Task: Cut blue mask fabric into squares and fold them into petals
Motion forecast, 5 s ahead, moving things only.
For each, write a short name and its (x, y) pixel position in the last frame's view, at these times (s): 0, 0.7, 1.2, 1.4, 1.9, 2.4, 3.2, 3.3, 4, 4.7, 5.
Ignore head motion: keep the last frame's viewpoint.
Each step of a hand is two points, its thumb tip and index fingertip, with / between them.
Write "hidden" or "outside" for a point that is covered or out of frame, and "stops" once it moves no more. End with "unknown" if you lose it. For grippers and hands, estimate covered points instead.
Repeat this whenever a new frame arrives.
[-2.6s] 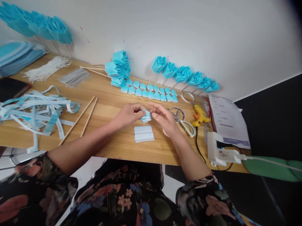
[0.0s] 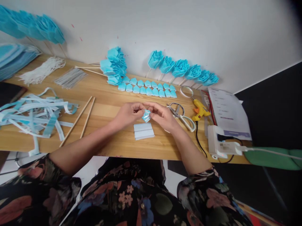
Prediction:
folded blue fabric petal: (147, 116) (147, 109) (147, 107) (149, 106) (152, 110) (179, 88) (195, 87) (195, 87) (189, 88) (190, 87) (191, 87)
left hand: (145, 112)/(145, 115) (148, 112)/(144, 115) (146, 111)/(143, 113) (147, 111)/(142, 114) (149, 112)/(144, 119) (149, 112)/(149, 116) (125, 88)/(128, 81) (125, 84)/(130, 76) (139, 80)/(142, 77) (152, 84)/(156, 79) (156, 83)/(160, 79)
right hand: (148, 114)/(142, 105) (149, 112)/(145, 100) (149, 113)/(145, 101) (150, 112)/(147, 99) (152, 110)/(149, 99) (183, 89)/(184, 83) (198, 90)/(202, 85) (198, 90)/(201, 85) (193, 90)/(194, 86) (195, 89)/(196, 85) (196, 88)/(196, 85)

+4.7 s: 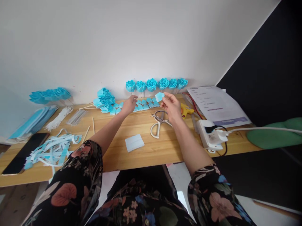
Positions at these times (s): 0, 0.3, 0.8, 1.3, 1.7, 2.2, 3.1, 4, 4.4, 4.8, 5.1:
left hand: (135, 103)/(138, 98) (138, 101)/(141, 97) (149, 99)/(152, 95) (154, 104)/(157, 100) (146, 103)/(150, 99) (137, 104)/(139, 98) (124, 108)/(125, 101) unknown

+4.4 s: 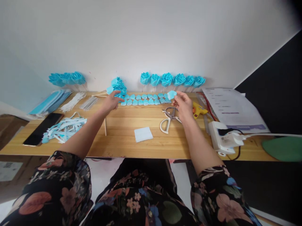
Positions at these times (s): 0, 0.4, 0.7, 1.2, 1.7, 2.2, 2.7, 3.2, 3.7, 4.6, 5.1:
folded blue fabric petal: (172, 95) (172, 95) (172, 94) (172, 94) (173, 94) (172, 93) (174, 93) (183, 92) (175, 101) (174, 100) (172, 100)
left hand: (120, 101)/(121, 92) (125, 99)/(126, 92) (130, 99)/(132, 91) (135, 99)/(138, 92) (143, 99)/(146, 92) (150, 99)/(153, 93) (159, 98)/(163, 92) (162, 96)/(166, 90) (140, 134)/(147, 127) (122, 144)/(126, 143) (121, 143)/(127, 141)
right hand: (174, 96)/(176, 92) (175, 96)/(177, 92) (175, 96)/(177, 92) (175, 95)/(177, 92) (176, 95)/(177, 91) (176, 94)/(177, 91) (177, 94)/(178, 90) (188, 93)/(188, 89) (180, 98)/(175, 96) (177, 95)/(175, 94) (145, 131)/(142, 128)

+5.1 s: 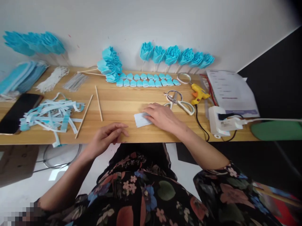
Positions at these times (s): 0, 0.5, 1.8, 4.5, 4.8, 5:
pale mask fabric square: (142, 119) (139, 114) (140, 93) (140, 105) (139, 100) (144, 97)
pale mask fabric square: hidden (139, 117) (142, 101) (133, 106) stops
left hand: (122, 129)/(127, 127) (136, 109)/(137, 101) (139, 91)/(138, 96) unknown
right hand: (146, 116)/(142, 113) (144, 113)/(145, 112) (145, 92)/(149, 98) (140, 103)/(136, 103) (143, 97)/(138, 97) (145, 93)/(141, 94)

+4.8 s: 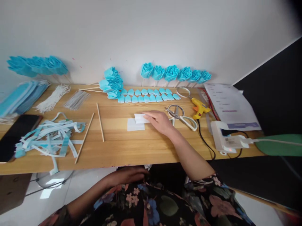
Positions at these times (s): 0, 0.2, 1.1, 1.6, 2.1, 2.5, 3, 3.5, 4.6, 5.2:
pale mask fabric square: (142, 118) (146, 115) (149, 115) (150, 118) (148, 119) (148, 119) (152, 108) (147, 108) (147, 109) (149, 109)
wooden stick: (101, 122) (101, 122) (99, 116) (91, 124) (94, 126) (94, 132) stops
left hand: (144, 179)/(151, 179) (132, 181)/(143, 183) (111, 131)/(111, 122) (95, 154)/(99, 144) (96, 154)/(100, 144) (123, 139)/(124, 124) (152, 107)/(150, 112) (148, 107)/(147, 111) (151, 115)/(148, 102) (149, 114)/(148, 98)
right hand: (145, 116)/(140, 114) (147, 112)/(143, 111) (151, 111)/(146, 106) (151, 114)/(147, 111) (151, 115)/(147, 111) (150, 115)/(146, 110) (163, 105)/(158, 96) (156, 112)/(154, 110) (154, 112)/(152, 103) (150, 117)/(148, 103)

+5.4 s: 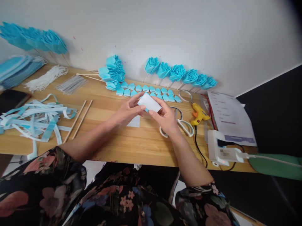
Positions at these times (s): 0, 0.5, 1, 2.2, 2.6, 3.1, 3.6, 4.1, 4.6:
left hand: (148, 107)/(149, 96) (148, 108)/(148, 113) (145, 105)/(148, 107) (145, 106)/(144, 110) (146, 107)/(146, 110) (148, 111)/(147, 108) (147, 113)/(148, 108) (149, 111)/(145, 114) (147, 110)/(143, 113)
right hand: (148, 111)/(149, 98) (150, 108)/(150, 99) (155, 107)/(154, 95) (148, 115)/(141, 113) (147, 114)/(143, 114) (149, 111)/(149, 110) (149, 110)/(149, 101) (149, 109)/(148, 100) (146, 112)/(149, 101)

